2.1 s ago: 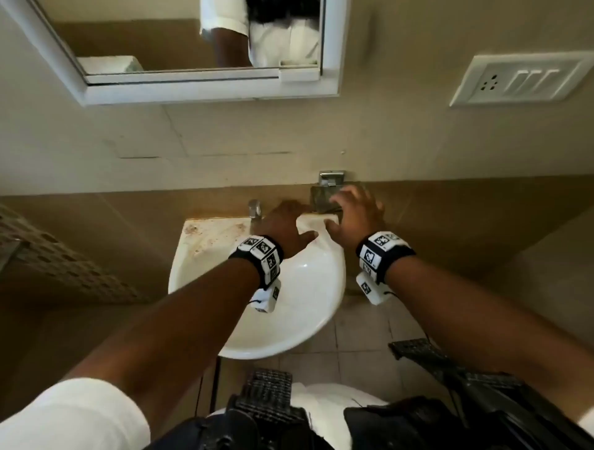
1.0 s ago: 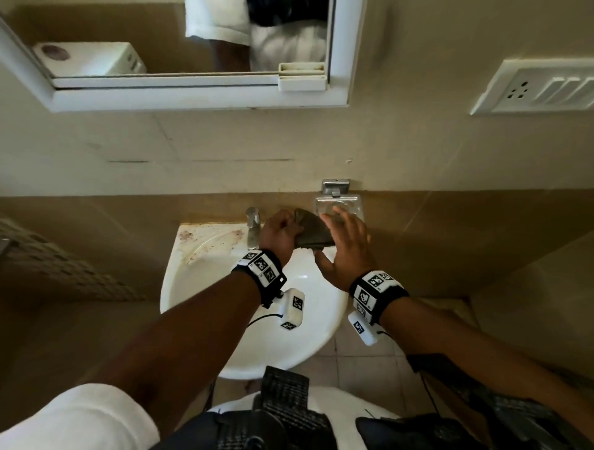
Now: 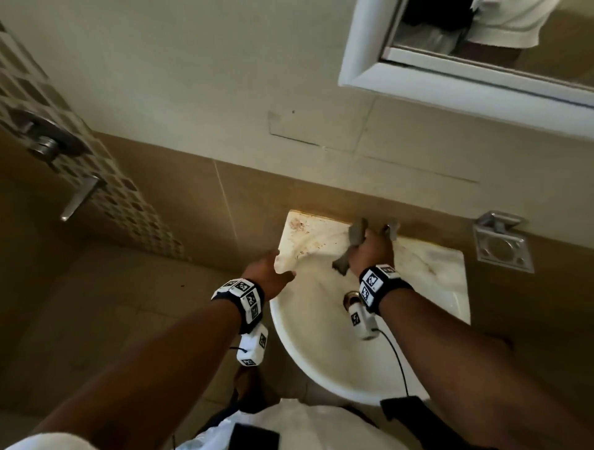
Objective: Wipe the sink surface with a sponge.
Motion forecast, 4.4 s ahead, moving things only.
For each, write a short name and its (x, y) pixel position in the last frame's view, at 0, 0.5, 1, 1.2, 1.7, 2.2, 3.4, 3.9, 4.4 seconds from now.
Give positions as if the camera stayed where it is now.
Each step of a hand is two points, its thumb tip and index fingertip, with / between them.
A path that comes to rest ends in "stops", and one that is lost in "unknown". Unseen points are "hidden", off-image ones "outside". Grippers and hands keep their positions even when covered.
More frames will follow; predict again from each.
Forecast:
dark green scouring sponge: (354, 243) (324, 231) (341, 227) (297, 230) (291, 232) (287, 243) (285, 246) (283, 231) (275, 264)
left hand: (295, 272)/(281, 252) (275, 277)/(273, 249) (274, 280)/(282, 250) (270, 276)/(281, 254) (269, 250)/(268, 248) (243, 238)/(260, 248) (244, 241)/(264, 253) (242, 243)/(262, 255) (256, 258)/(269, 273)
right hand: (353, 246)/(359, 237) (309, 249)/(317, 239) (324, 243)/(333, 232) (298, 252)/(297, 232) (291, 254)/(287, 235) (289, 263)/(274, 250) (291, 260)/(289, 247) (284, 244)/(285, 236) (284, 277)/(274, 257)

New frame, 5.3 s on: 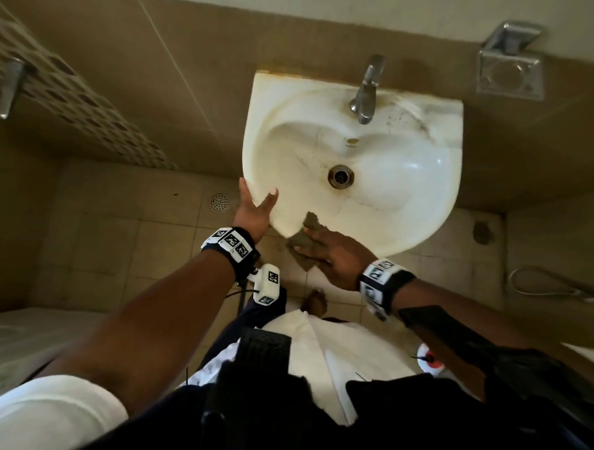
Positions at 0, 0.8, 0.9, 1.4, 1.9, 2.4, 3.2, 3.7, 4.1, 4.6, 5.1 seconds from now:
dark green scouring sponge: (307, 241) (361, 243) (322, 241) (330, 233) (303, 212) (291, 196) (316, 191) (328, 164) (356, 165) (288, 176) (286, 185)
left hand: (277, 183)/(245, 179) (255, 187)/(256, 191) (242, 188)/(260, 196) (276, 201)/(251, 154) (280, 171)/(276, 131) (281, 152)/(280, 116) (282, 152)/(280, 116) (284, 155)/(281, 115) (284, 150)/(281, 113) (282, 149)/(279, 110) (278, 144)/(278, 112)
right hand: (317, 262)/(297, 247) (365, 260)/(347, 241) (329, 262)/(309, 239) (332, 252)/(318, 224) (303, 225)/(297, 210) (289, 208)/(291, 199) (316, 206)/(310, 187) (310, 181)/(322, 160) (344, 191)/(346, 160) (296, 200)/(281, 183) (291, 203)/(273, 182)

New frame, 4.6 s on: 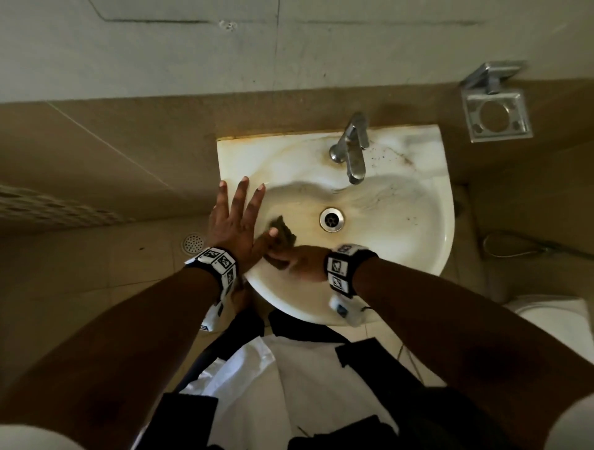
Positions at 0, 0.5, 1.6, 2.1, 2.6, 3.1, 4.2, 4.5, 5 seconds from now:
dark green scouring sponge: (280, 242) (284, 258) (308, 264) (307, 271) (283, 219) (410, 190) (263, 281) (354, 309) (381, 296)
left hand: (274, 228)/(258, 186) (269, 226)/(258, 187) (272, 229)/(264, 190) (251, 216)/(244, 179) (252, 200)/(237, 161) (260, 206)/(248, 167) (276, 282)/(257, 236) (342, 329)/(324, 282) (382, 333)/(363, 271)
right hand: (297, 268)/(274, 250) (296, 278)/(268, 258) (306, 259)/(313, 256) (307, 262)/(311, 263) (281, 210)/(288, 205) (406, 193)/(417, 186) (259, 300)/(246, 277) (368, 321)/(362, 313) (391, 310)/(379, 302)

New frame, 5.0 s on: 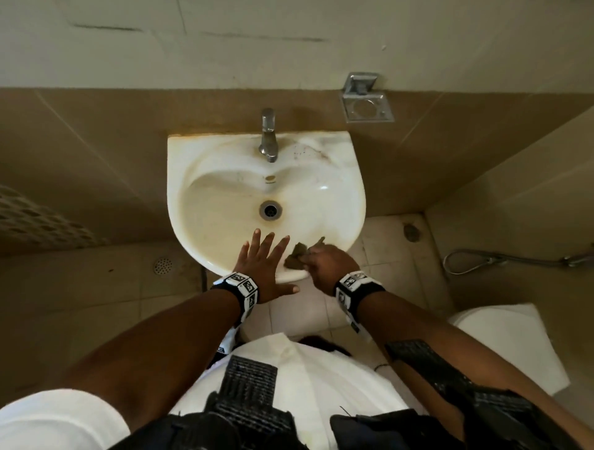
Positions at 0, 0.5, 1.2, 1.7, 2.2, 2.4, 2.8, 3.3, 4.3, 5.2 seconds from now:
dark green scouring sponge: (299, 256) (331, 172) (325, 156) (310, 143) (323, 142) (341, 182) (340, 211) (211, 256) (163, 235) (284, 267)
left hand: (299, 288)/(284, 236) (303, 256)/(265, 217) (303, 253)/(263, 218) (304, 254)/(264, 220) (302, 257)/(264, 224) (302, 258)/(263, 224) (292, 247)/(264, 227) (178, 231)/(155, 213) (102, 216)/(123, 212) (195, 225)/(157, 188)
right hand: (307, 267)/(299, 263) (343, 178)/(331, 169) (337, 153)/(336, 156) (317, 141)/(313, 136) (332, 146)/(330, 143) (359, 188)/(349, 186) (351, 217)/(343, 224) (206, 253)/(222, 258) (178, 231)/(176, 229) (298, 263)/(295, 269)

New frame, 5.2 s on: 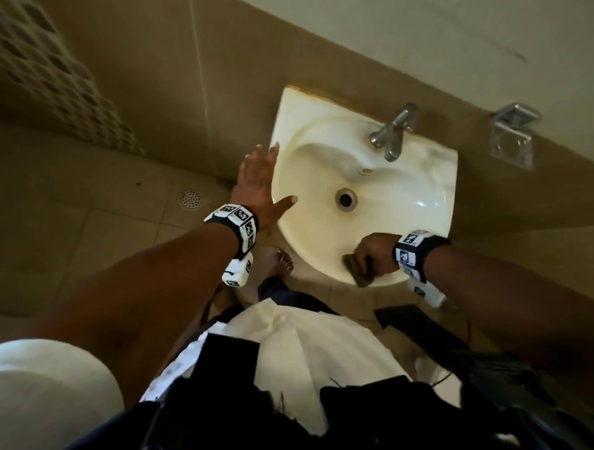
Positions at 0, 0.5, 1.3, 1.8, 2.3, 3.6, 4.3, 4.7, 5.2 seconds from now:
dark green scouring sponge: (357, 269) (373, 192) (304, 200) (321, 190) (325, 184) (299, 173) (420, 185) (347, 188) (327, 200)
left hand: (296, 199)/(272, 145) (314, 185)/(305, 137) (317, 186)/(308, 136) (315, 209)/(306, 136) (310, 214)/(309, 137) (315, 200)/(309, 140) (318, 212)/(312, 144) stops
right hand: (373, 271)/(369, 275) (360, 204)/(367, 194) (302, 200)/(304, 203) (322, 190)/(328, 184) (319, 180)/(313, 184) (288, 175)/(289, 164) (416, 190)/(421, 185) (348, 195)/(349, 192) (325, 199)/(326, 196)

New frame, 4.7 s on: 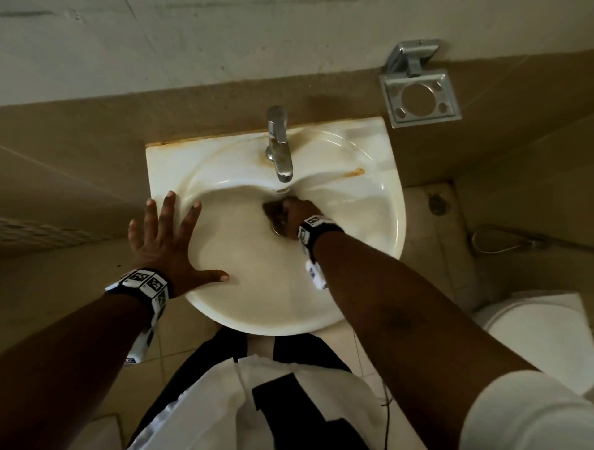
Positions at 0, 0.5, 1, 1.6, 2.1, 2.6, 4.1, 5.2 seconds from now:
dark green scouring sponge: (276, 212) (259, 237) (326, 283) (310, 182) (303, 160) (296, 136) (140, 155) (152, 214)
left hand: (228, 278)/(195, 202) (223, 275)/(194, 203) (217, 262)/(192, 203) (300, 235)/(276, 183) (302, 231)/(278, 185) (278, 233)/(254, 187) (160, 255)/(163, 240) (106, 307)/(161, 277)
right hand: (278, 221)/(282, 214) (253, 239)/(259, 230) (309, 291)/(326, 283) (311, 192)/(306, 188) (385, 154)/(388, 144) (293, 145)/(295, 135) (158, 169)/(148, 157) (157, 210)/(165, 205)

